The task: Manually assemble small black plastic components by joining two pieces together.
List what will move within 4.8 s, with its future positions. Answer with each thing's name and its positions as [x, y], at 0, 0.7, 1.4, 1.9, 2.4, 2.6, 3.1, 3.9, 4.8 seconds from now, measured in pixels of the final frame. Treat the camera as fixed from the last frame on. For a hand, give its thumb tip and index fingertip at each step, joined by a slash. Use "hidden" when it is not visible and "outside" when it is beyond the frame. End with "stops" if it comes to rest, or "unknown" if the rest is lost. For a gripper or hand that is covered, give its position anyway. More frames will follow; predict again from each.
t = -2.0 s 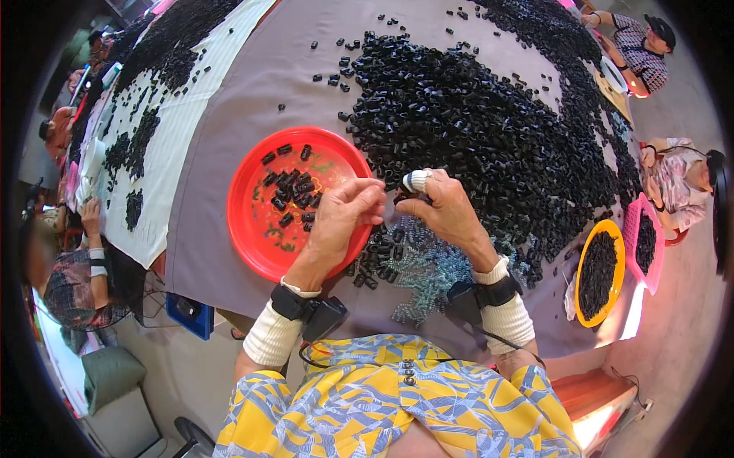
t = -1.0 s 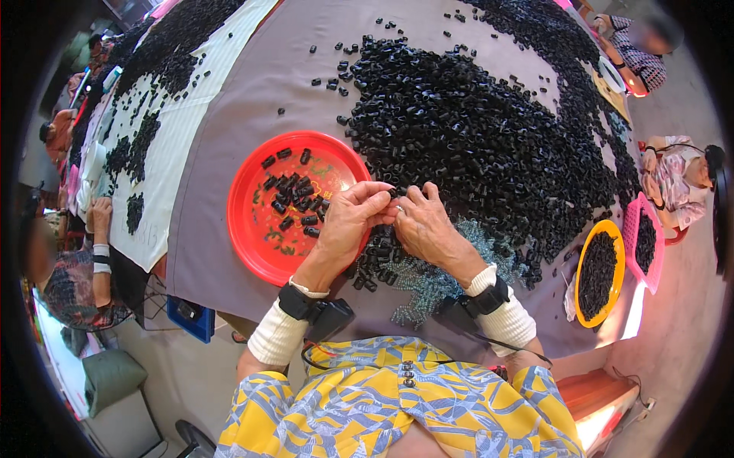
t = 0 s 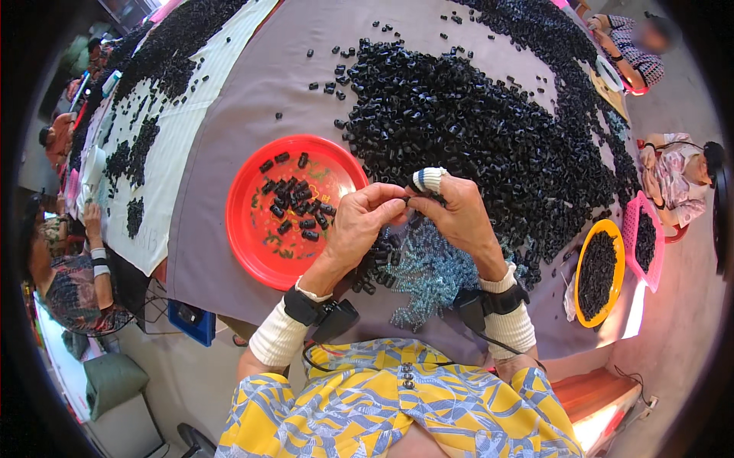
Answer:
small black plastic piece: [407, 198] [401, 199] [390, 191] [371, 189] [371, 191] [367, 193] [365, 190] [365, 189] [399, 194]
round red plastic plate: [299, 213] [299, 213] [299, 213] [283, 214] stops
left hand: [399, 201]/[405, 192] [397, 208]/[405, 193] [384, 198]/[389, 187] [368, 196]/[373, 186] [369, 197]/[372, 188] [365, 199]/[369, 189] [363, 196]/[366, 187] [363, 195]/[366, 186] [396, 201]/[400, 189]
right hand: [413, 200]/[419, 191] [406, 196]/[402, 184] [378, 294]/[369, 283] [405, 257]/[411, 237] [365, 296]/[354, 286] [373, 258]/[364, 245] [406, 245]/[401, 235] [390, 266]/[387, 258] [417, 195]/[423, 194]

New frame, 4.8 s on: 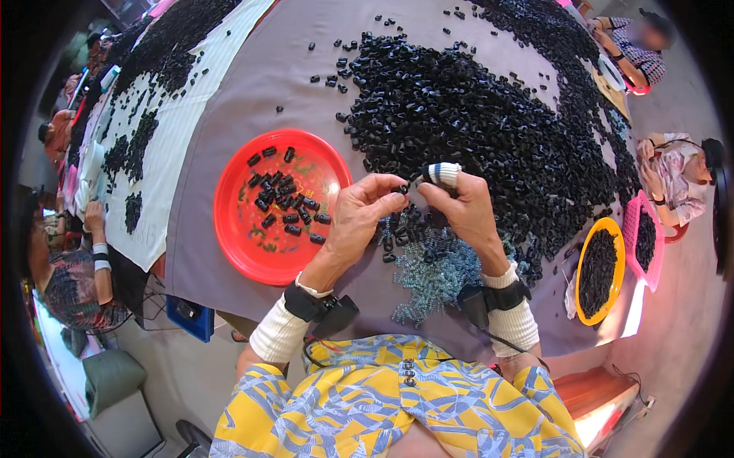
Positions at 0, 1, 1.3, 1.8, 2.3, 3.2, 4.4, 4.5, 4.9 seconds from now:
small black plastic piece: [401, 189] [415, 192] [417, 192] [418, 188] [419, 190] stops
left hand: [399, 196]/[403, 184] [413, 199]/[416, 183] [415, 199]/[419, 181] [415, 197]/[419, 179] [415, 200]/[419, 181] [409, 199]/[415, 182] [403, 187]/[417, 191] [403, 188]/[417, 196] [403, 189]/[417, 199]
right hand: [420, 190]/[427, 189] [431, 190]/[436, 189] [435, 190]/[439, 192] [433, 190]/[440, 186] [433, 192]/[443, 184] [425, 201]/[429, 195] [414, 202]/[430, 192] stops

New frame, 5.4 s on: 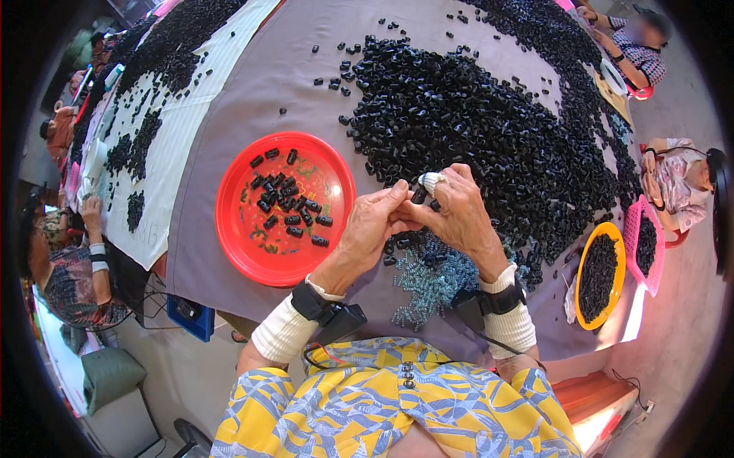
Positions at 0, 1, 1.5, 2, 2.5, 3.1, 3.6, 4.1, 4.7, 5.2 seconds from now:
left hand: [397, 183]/[414, 198] [294, 181]/[318, 194] [332, 186]/[344, 196] [389, 183]/[398, 182] [434, 192]/[436, 163] [423, 230]/[428, 202] [409, 242]/[411, 216] [420, 231]/[428, 197] [412, 234]/[417, 205] [399, 237]/[401, 217]
right hand: [410, 205]/[432, 202] [395, 193]/[386, 176] [441, 171]/[434, 161] [470, 167]/[466, 158] [481, 164]/[484, 153] [465, 179]/[467, 172] [441, 198]/[439, 186] [442, 206]/[439, 190] [462, 204]/[461, 192] [458, 206]/[456, 201]

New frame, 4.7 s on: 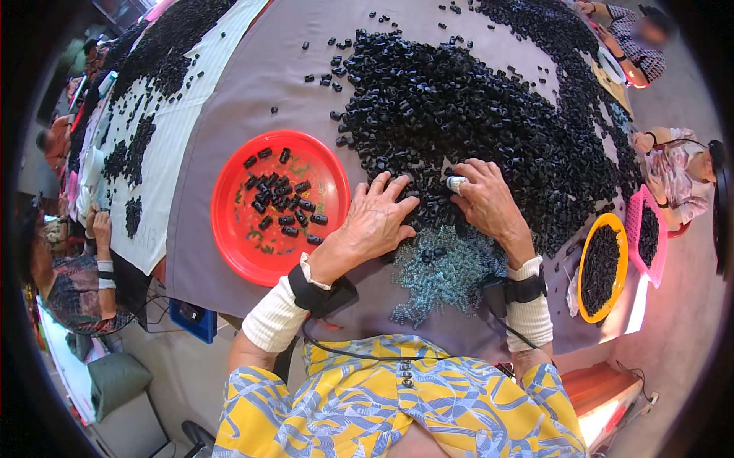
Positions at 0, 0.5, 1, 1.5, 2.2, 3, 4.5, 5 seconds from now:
small black plastic piece: hidden hidden hidden [404, 198] [414, 217] [407, 202] [412, 193] [411, 183]
left hand: [409, 230]/[414, 200] [396, 232]/[397, 212] [377, 194]/[377, 184] [381, 184]/[385, 181] [406, 209]/[412, 212] [398, 199]/[407, 197] [405, 195]/[414, 184] [411, 187]/[419, 176]
right hand: [459, 197]/[458, 185] [455, 200]/[454, 195] [427, 208]/[428, 204] [408, 205]/[410, 195] [437, 220]/[437, 218] [424, 229]/[422, 221] [426, 193]/[425, 174] [421, 179]/[422, 159]

